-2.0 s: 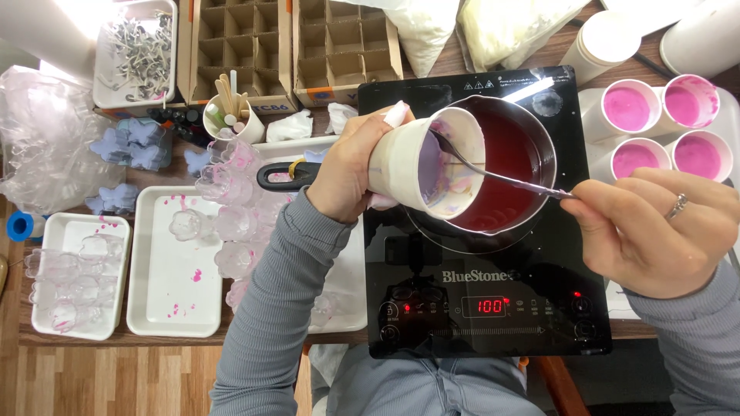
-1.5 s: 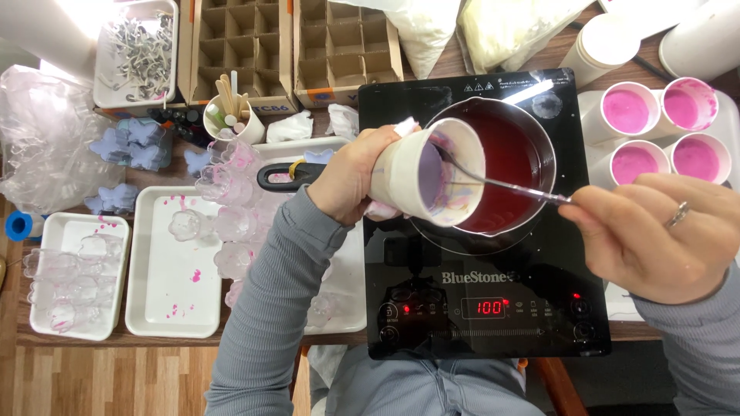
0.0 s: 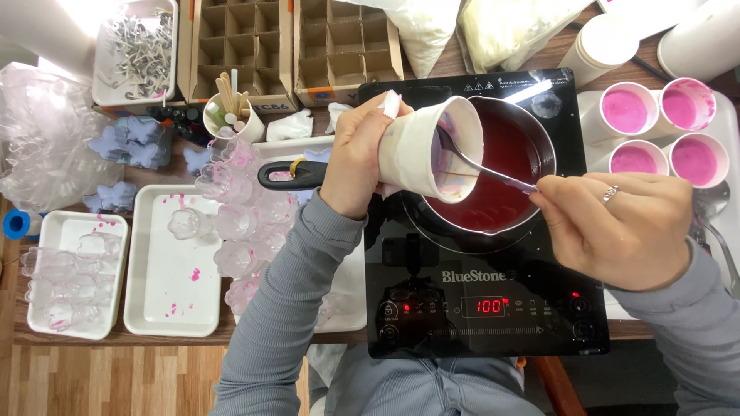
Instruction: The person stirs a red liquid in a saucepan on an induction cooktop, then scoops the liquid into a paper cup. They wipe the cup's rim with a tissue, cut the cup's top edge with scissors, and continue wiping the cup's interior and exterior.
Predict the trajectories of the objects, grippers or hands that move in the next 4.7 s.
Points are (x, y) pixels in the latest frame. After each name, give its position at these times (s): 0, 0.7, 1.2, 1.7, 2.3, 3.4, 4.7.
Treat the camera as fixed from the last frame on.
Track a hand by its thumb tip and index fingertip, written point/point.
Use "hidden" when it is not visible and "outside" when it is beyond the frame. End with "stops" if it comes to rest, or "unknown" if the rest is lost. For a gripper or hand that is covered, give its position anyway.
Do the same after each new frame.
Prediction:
white paper cup with purple wax: (431, 150) (432, 170) (432, 158) (436, 157) (430, 150) (432, 180) (439, 170)
long metal spoon: (495, 174) (491, 173) (497, 174) (503, 176) (492, 171) (500, 180) (510, 183)
left hand: (383, 103)/(411, 131) (393, 114)/(406, 143) (378, 107)/(406, 136) (379, 105)/(407, 136) (378, 113)/(404, 136) (398, 109)/(427, 160) (386, 109)/(419, 138)
right hand: (539, 187)/(549, 190) (542, 188)/(559, 187) (544, 195)/(562, 189) (553, 207)/(567, 200) (560, 205)/(546, 182) (560, 192)/(555, 182) (564, 212)/(568, 196)

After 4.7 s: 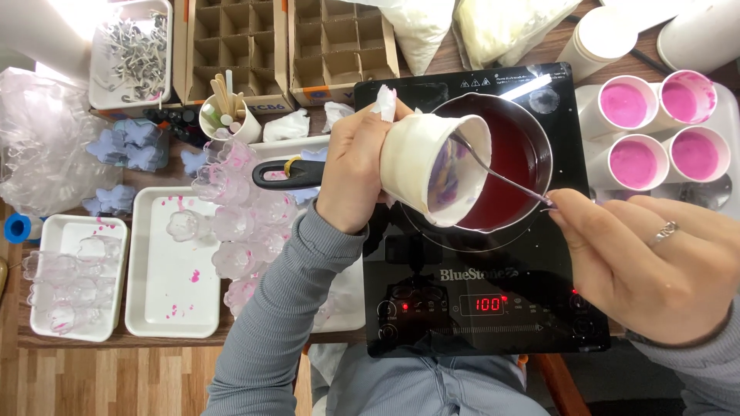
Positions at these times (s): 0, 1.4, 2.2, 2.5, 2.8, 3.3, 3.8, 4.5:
white paper cup with purple wax: (435, 168) (440, 138) (433, 169) (422, 180) (432, 211) (413, 244) (421, 251) (408, 247)
long metal spoon: (506, 180) (551, 201) (542, 180) (541, 177) (526, 185) stops
left hand: (381, 106)/(415, 136) (418, 167)/(410, 120) (411, 210)/(400, 153) (410, 234)/(405, 169) (437, 270)/(409, 190) (426, 271)/(389, 218) (417, 272)/(395, 228) (361, 283)/(341, 223)
right hand: (560, 208)/(565, 193) (582, 224)/(596, 208) (578, 189)/(579, 169) (566, 182)/(577, 164) (569, 177)/(591, 153) (452, 254)/(445, 227) (433, 267)/(418, 243) (385, 233)/(374, 210)

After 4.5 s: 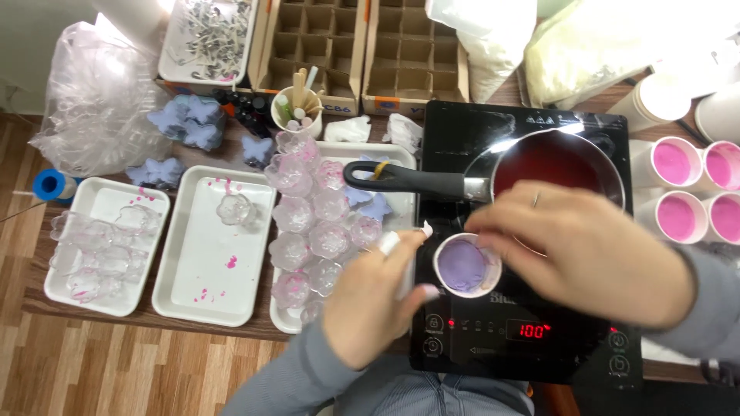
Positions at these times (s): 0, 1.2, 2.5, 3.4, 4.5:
crumpled white tissue with pink stains: (402, 131) (391, 127) (443, 206) (494, 276) (481, 312)
left hand: (432, 293)/(424, 231) (365, 110)/(368, 115) (432, 185)/(424, 171) (493, 261)/(476, 251) (479, 300)/(483, 284)
right hand: (487, 248)/(475, 223) (410, 134)/(403, 135) (457, 210)/(449, 159) (507, 313)/(507, 285) (498, 336)/(506, 313)

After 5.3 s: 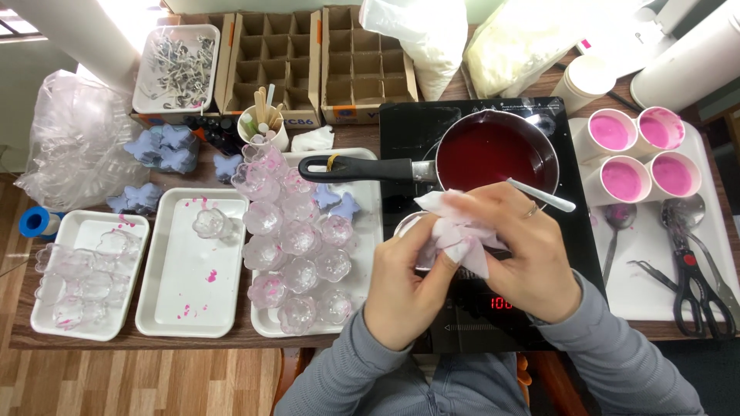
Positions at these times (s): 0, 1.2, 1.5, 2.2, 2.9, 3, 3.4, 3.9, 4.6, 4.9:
white paper cup with purple wax: (409, 230) (409, 230) (409, 230) (409, 230) (409, 230) (409, 230) (409, 230) (424, 235) stops
crumpled white tissue with pink stains: (459, 233) (443, 229) (449, 219) (507, 274) (553, 232) (552, 237) (562, 254) (573, 156) (553, 117) (564, 134)
left hand: (460, 243)/(457, 218) (446, 232)/(458, 212) (445, 238)/(452, 196) (471, 293)/(480, 273) (459, 266)/(447, 248) (444, 262)/(427, 239) (459, 276)/(398, 212) (449, 257)/(390, 205) stops
right hand: (451, 243)/(454, 203) (459, 238)/(461, 216) (469, 228)/(460, 212) (532, 288)/(508, 255) (568, 248)/(554, 227) (556, 257)/(547, 233) (567, 276)/(554, 252) (569, 175)/(560, 158) (562, 128)/(544, 118) (574, 142)/(552, 137)

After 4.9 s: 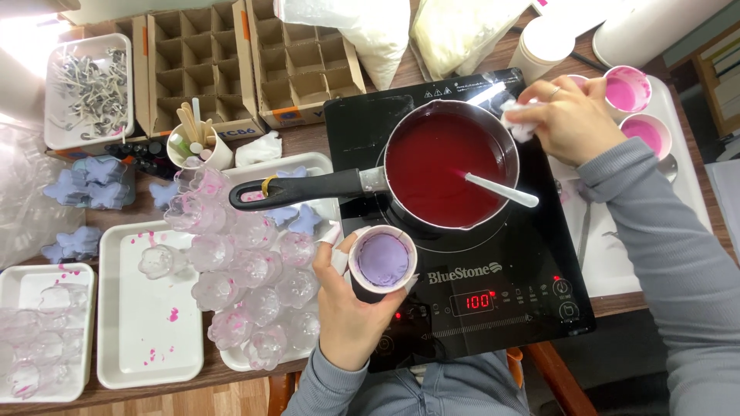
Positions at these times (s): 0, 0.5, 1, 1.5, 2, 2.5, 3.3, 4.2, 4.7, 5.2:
white paper cup with purple wax: (382, 260) (414, 281) (482, 281) (468, 241) (453, 226) (466, 219) (456, 205) (439, 171) (442, 180) (430, 165)
crumpled white tissue with pink stains: (519, 119) (518, 123) (520, 172) (512, 215) (518, 220) stops
left hand: (408, 277)/(335, 233) (443, 305)/(360, 236) (499, 319)/(439, 226) (498, 282)/(418, 187) (482, 251)/(402, 182) (479, 242)/(443, 194) (457, 245)/(424, 170) (446, 214)/(407, 153) (454, 226)/(410, 157) (443, 208)/(394, 152)
right hand: (532, 124)/(509, 120) (530, 131)/(512, 128) (515, 176)/(507, 167) (512, 235)/(499, 215) (562, 243)/(554, 204) (493, 187)/(482, 164) (481, 191)/(467, 169) (470, 184)/(472, 163) (495, 175)/(489, 163) (448, 212)/(437, 187)

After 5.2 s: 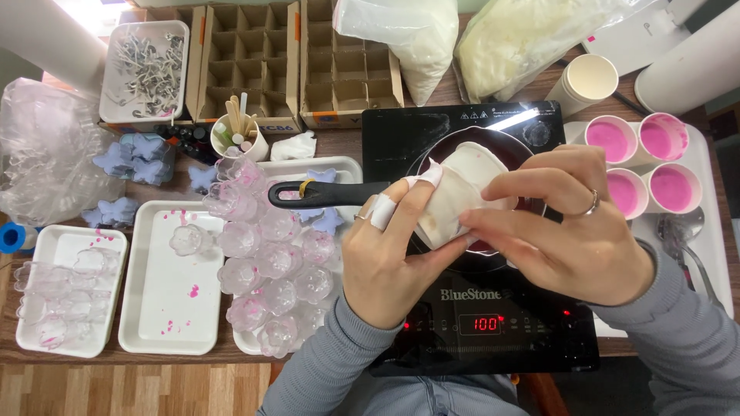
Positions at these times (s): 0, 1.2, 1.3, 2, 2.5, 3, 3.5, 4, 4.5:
white paper cup with purple wax: (462, 194) (479, 155) (484, 153) (482, 165) (492, 151) (489, 150) (493, 163) (490, 176) (481, 182)
left hand: (469, 236)/(430, 178) (484, 202)/(423, 140) (496, 225)/(434, 128) (471, 189)/(477, 162) (475, 181)/(492, 161) (476, 179)/(487, 160) (450, 174)/(415, 110) (432, 163)/(468, 143) (477, 183)/(454, 131)
right hand: (473, 242)/(467, 218) (500, 178)/(506, 130) (504, 173)/(509, 129) (497, 173)/(505, 164) (499, 173)/(505, 162) (500, 168)/(501, 170) (520, 187)/(525, 176) (520, 214)/(515, 176) (514, 156)/(502, 137)

